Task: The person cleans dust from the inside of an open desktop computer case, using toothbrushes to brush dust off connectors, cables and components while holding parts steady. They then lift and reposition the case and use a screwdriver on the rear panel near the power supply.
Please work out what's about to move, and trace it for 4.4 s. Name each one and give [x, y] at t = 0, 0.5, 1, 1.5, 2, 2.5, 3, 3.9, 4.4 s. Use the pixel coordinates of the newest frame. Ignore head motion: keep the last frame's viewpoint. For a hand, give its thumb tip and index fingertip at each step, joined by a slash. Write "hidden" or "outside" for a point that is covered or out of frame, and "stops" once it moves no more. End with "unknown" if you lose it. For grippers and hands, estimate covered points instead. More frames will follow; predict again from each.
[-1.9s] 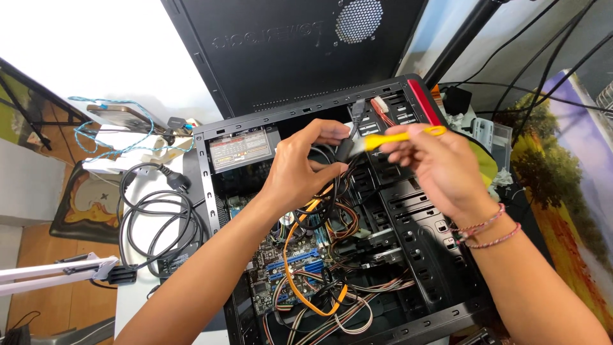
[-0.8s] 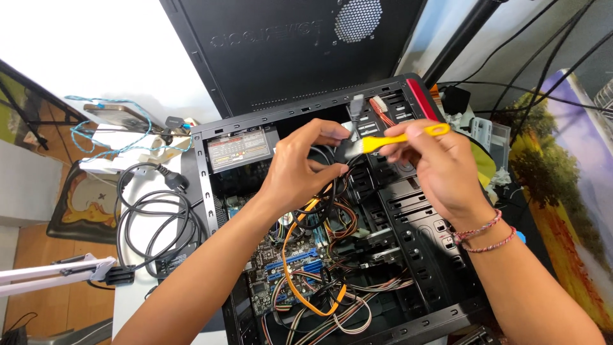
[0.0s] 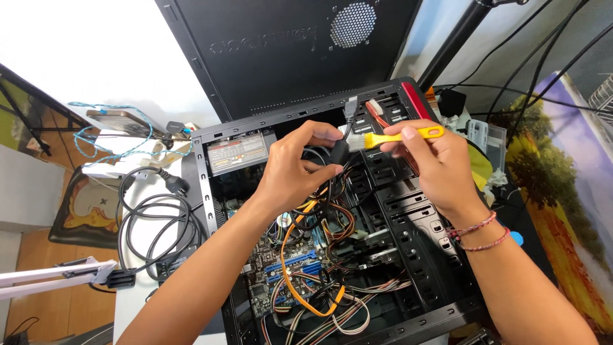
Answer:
yellow-handled brush: [393, 138] [394, 138] [433, 133] [488, 177] [468, 205] hidden hidden hidden hidden
orange-red toothbrush: [381, 119] [381, 119] [381, 119] [381, 119] [381, 119] [421, 146] [490, 158] [553, 217] hidden
coiled black cable: [333, 154] [335, 156] [338, 156] [339, 161] [341, 166] [349, 178] [350, 170] [375, 172] [347, 161]
left hand: [339, 169]/[339, 136] [340, 170]/[338, 136] [339, 170]/[342, 138] [340, 179]/[356, 148] [341, 183]/[358, 153] [351, 195]/[369, 169] [374, 190]/[390, 165] [431, 205]/[446, 180] [334, 193]/[342, 143]
right hand: [408, 129]/[389, 133] [407, 131]/[388, 133] [440, 141]/[432, 128] [505, 190]/[494, 175] [465, 218]/[463, 205] [409, 170]/[425, 159] [480, 193]/[481, 188] [521, 219]/[532, 196] [363, 179]/[366, 163]

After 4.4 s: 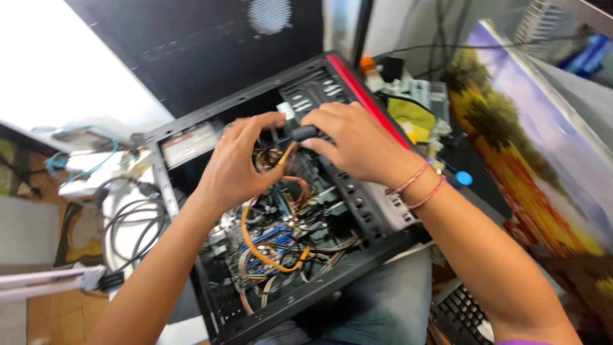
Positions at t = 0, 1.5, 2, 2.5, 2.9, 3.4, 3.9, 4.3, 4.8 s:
coiled black cable: [292, 134] [251, 138] [119, 175] [47, 248] [107, 249] [134, 253] stops
left hand: [285, 167]/[281, 118] [236, 162]/[191, 114] [80, 191]/[33, 195] [4, 271]/outside [89, 263]/[43, 262] [162, 265]/[131, 246] [190, 231]/[177, 218] [211, 204]/[201, 188] [217, 197]/[213, 177]
right hand: [306, 148]/[307, 132] [248, 198]/[226, 115] [133, 197]/[99, 177] [41, 247]/[20, 236] [106, 255]/[73, 240] [144, 259]/[146, 239] [181, 231]/[199, 228] [202, 199]/[231, 204] [213, 193]/[234, 189]

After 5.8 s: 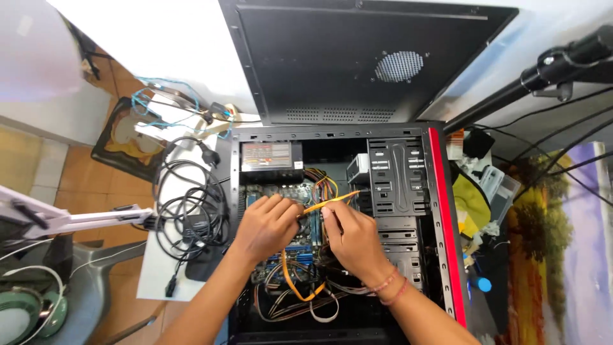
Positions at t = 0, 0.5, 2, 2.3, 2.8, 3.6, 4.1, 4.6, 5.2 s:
black desktop computer case: [343, 235] [343, 235] [348, 243] [343, 253] [311, 257] [324, 237] [380, 229] [394, 231] [399, 236]
left hand: [293, 218]/[294, 214] [231, 216]/[222, 207] [234, 229]/[233, 217] [230, 228]/[246, 238] [183, 235]/[198, 248] [207, 230]/[209, 227] [295, 227]/[270, 205] [312, 222]/[279, 164] [316, 283]/[261, 129]
right hand: [323, 212]/[324, 210] [239, 214]/[237, 211] [200, 244]/[222, 236] [213, 257]/[239, 250] [203, 277]/[238, 264] [405, 198]/[425, 215] [515, 168]/[510, 197] [521, 168]/[513, 195] [511, 187]/[468, 164]

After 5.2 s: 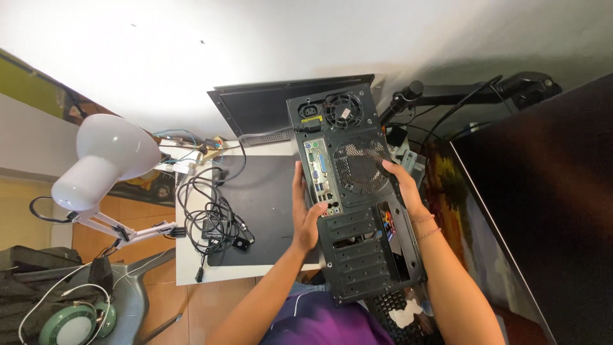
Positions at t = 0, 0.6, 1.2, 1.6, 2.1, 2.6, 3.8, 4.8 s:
black desktop computer case: [356, 194] [352, 196] [345, 197] [339, 195] [336, 196] [332, 196] [335, 192] [317, 180]
yellow cloth mask: [404, 175] [404, 175] [404, 175] [404, 175] [404, 175] [404, 175] [404, 175] [435, 161]
left hand: [325, 204]/[297, 161] [316, 216]/[293, 159] [310, 212]/[293, 154] [307, 207]/[287, 150] [308, 197]/[286, 146] [317, 178]/[280, 142] [338, 175]/[298, 140] [435, 170]/[429, 158]
right hand: [388, 163]/[376, 155] [383, 164]/[368, 161] [379, 167]/[362, 165] [373, 166]/[355, 165] [365, 169]/[353, 174] [350, 174]/[346, 172] [370, 171]/[364, 166] [428, 176]/[428, 172]

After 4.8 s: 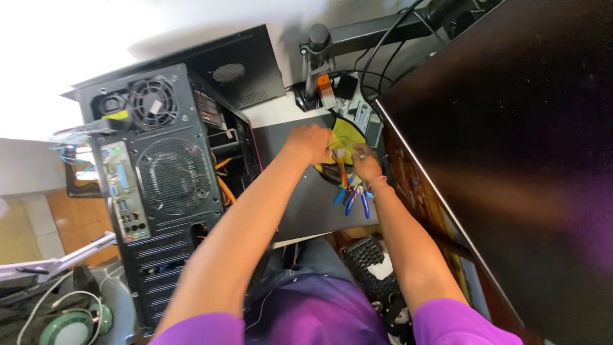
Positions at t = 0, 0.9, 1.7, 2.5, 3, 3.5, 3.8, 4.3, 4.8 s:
yellow cloth mask: [345, 142] [316, 143] [312, 140] [315, 141] [316, 141] [309, 166] stops
blue-handled screwdriver: hidden hidden hidden hidden hidden [340, 154] [336, 154] [325, 145] [255, 138]
left hand: [329, 160]/[326, 144] [325, 173]/[326, 157] [328, 164]/[330, 149] [331, 163]/[330, 156] [338, 155]/[336, 150] [331, 145]/[335, 139] [327, 146]/[327, 140] [307, 118]/[304, 112] [89, 133]/[92, 129]
right hand: [353, 154]/[354, 149] [360, 165]/[359, 167] [356, 168]/[364, 166] [369, 119]/[369, 118] [369, 132]/[367, 126] [346, 155]/[342, 149] [341, 157]/[338, 150] [317, 146]/[318, 141] [243, 143]/[240, 144]

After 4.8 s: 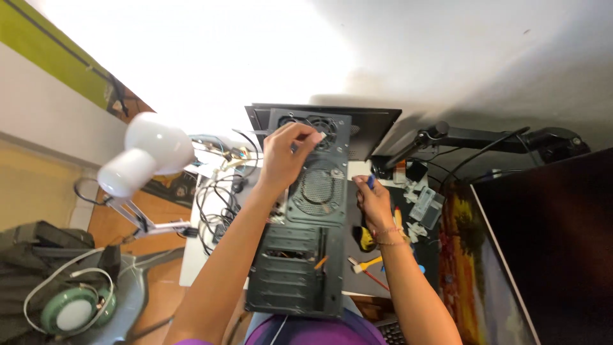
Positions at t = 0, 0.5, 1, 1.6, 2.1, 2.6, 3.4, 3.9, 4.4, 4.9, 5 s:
black desktop computer case: [302, 216] [317, 216] [298, 201] [298, 201] [302, 202] [296, 196] [294, 198] [292, 199] [293, 200] [277, 186] [275, 186]
blue-handled screwdriver: [371, 181] [370, 163] [369, 139] [379, 148] hidden hidden hidden hidden hidden [341, 108] [314, 101]
left hand: [322, 139]/[318, 136] [288, 122]/[289, 114] [293, 120]/[294, 115] [285, 119]/[284, 115] [286, 120]/[286, 116] [320, 152]/[312, 150] [304, 133]/[300, 132] [305, 132]/[300, 126] [265, 122]/[260, 129] [251, 109]/[257, 122] [250, 109]/[256, 123]
right hand: [361, 181]/[355, 181] [358, 163]/[352, 163] [358, 147]/[360, 128] [367, 137]/[366, 139] [342, 144]/[332, 150] [341, 147]/[330, 155] [340, 149]/[326, 156] [339, 150]/[327, 158] [342, 149]/[328, 156] [340, 114]/[336, 105] [314, 106]/[312, 98]

